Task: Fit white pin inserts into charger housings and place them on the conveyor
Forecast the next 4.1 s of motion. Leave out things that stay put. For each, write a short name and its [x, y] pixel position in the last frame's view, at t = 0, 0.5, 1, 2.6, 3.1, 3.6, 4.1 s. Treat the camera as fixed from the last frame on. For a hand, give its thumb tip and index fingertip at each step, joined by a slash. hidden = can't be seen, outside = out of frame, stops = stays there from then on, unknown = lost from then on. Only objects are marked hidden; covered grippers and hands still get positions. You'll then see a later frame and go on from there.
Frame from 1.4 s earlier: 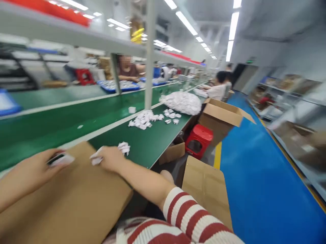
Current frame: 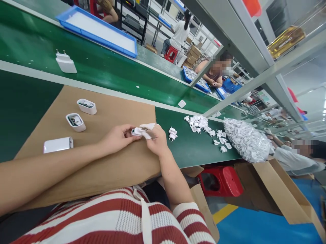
white charger housing: [136, 132] [136, 133] [137, 122] [96, 76] stops
white pin insert: [140, 129] [139, 129] [138, 119] [94, 69] stops
white charger housing: [182, 104] [182, 104] [182, 104] [122, 139] [129, 144] stops
white pin insert: hidden hidden hidden [152, 133] [142, 140] [129, 138] [126, 140]
left hand: [140, 136]/[138, 132] [140, 136]/[138, 134] [138, 119]/[134, 114] [129, 144]/[136, 133] [129, 147]/[133, 142] [129, 147]/[131, 142] [129, 147]/[130, 143]
right hand: [145, 133]/[140, 127] [145, 137]/[136, 128] [154, 127]/[157, 118] [149, 137]/[146, 134] [143, 141]/[144, 135] [129, 140]/[133, 134] [132, 144]/[124, 139]

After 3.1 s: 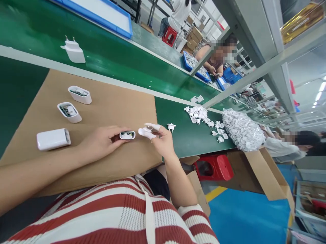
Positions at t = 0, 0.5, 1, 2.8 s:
white charger housing: [127, 135] [119, 135] [119, 134] [96, 63]
white pin insert: [143, 131] [130, 130] [126, 132] [93, 54]
white pin insert: [171, 127] [171, 127] [171, 127] [157, 125]
right hand: [143, 132]/[144, 126] [130, 131]/[133, 125] [132, 136]/[124, 131] [158, 123]/[158, 119]

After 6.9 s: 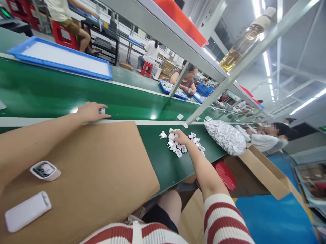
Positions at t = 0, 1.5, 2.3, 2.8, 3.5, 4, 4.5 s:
white charger housing: hidden [99, 153] [99, 153] [99, 153] [99, 153] [99, 153] [112, 167]
white charger housing: hidden [107, 187] [99, 183] [103, 181] [95, 125] [66, 133] [66, 133]
white pin insert: hidden [126, 182] [99, 183] [105, 178] [95, 120] [63, 128] [63, 128]
white pin insert: hidden hidden hidden hidden [167, 131] [159, 136] [137, 144]
right hand: [174, 138]/[171, 132] [135, 160]/[138, 155] [130, 163]/[119, 158] [131, 164]/[121, 162] [166, 136]/[164, 130] [159, 138]/[160, 131] [136, 143]/[136, 144]

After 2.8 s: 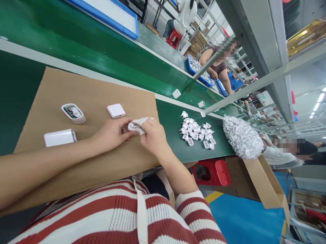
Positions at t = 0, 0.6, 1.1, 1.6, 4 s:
white charger housing: [116, 110] [116, 110] [116, 110] [128, 127] [27, 26]
white charger housing: [131, 127] [121, 71] [97, 54] [97, 54] hidden
white pin insert: [134, 125] [122, 64] [95, 41] [95, 41] hidden
white pin insert: hidden [182, 111] [173, 113] [151, 115] [86, 41]
white charger housing: [176, 94] [176, 94] [176, 94] [176, 94] [149, 109]
left hand: [138, 132]/[136, 127] [121, 81]/[111, 74] [129, 93]/[108, 89] [130, 132]/[131, 121] [139, 105]/[140, 98]
right hand: [143, 131]/[134, 126] [180, 116]/[179, 110] [173, 115]/[176, 109] [152, 112]/[152, 113] [168, 129]/[172, 119]

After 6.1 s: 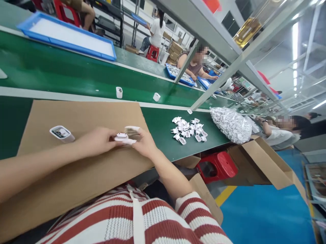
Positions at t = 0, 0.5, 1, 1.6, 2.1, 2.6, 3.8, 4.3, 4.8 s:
white charger housing: [121, 138] [88, 81] [75, 80] [75, 80] [75, 80] [75, 80] hidden hidden hidden
white pin insert: [121, 135] [85, 74] [71, 74] [71, 74] [71, 74] [71, 74] hidden hidden hidden
white charger housing: [119, 92] [119, 92] [120, 112] [120, 141] [110, 143] [98, 143] hidden hidden [27, 87]
white pin insert: hidden [169, 126] [171, 128] [166, 131] [114, 138] [101, 140] hidden hidden [18, 78]
white charger housing: [156, 97] [156, 97] [156, 97] [156, 97] [156, 97] [156, 97] hidden hidden [122, 133]
white pin insert: hidden hidden hidden hidden hidden hidden [168, 119] [164, 121] [159, 125]
left hand: [125, 141]/[122, 141] [95, 89]/[81, 86] [114, 92]/[108, 89] [126, 144]/[118, 140] [128, 145]/[127, 138] [127, 146]/[127, 139] unknown
right hand: [127, 138]/[125, 128] [170, 133]/[169, 128] [164, 129]/[166, 128] [166, 133]/[159, 133] [130, 136]/[133, 131] [130, 141]/[123, 139] [161, 120]/[161, 117] unknown

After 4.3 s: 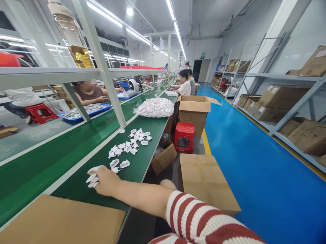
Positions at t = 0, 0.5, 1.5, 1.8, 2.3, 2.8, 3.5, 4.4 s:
white pin insert: [90, 189] [74, 210] outside outside outside outside stops
white pin insert: hidden hidden hidden hidden [114, 175] [96, 193] outside outside

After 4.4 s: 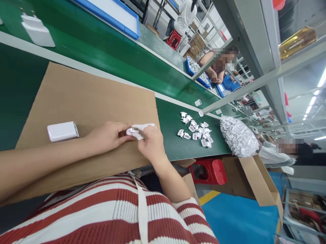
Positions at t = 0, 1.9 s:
white charger housing: [131, 132] [109, 53]
white pin insert: [134, 130] [108, 45]
white charger housing: [198, 103] [156, 115]
left hand: [133, 136]/[133, 133] [143, 114]/[137, 110]
right hand: [136, 133]/[129, 128] [157, 115]/[156, 109]

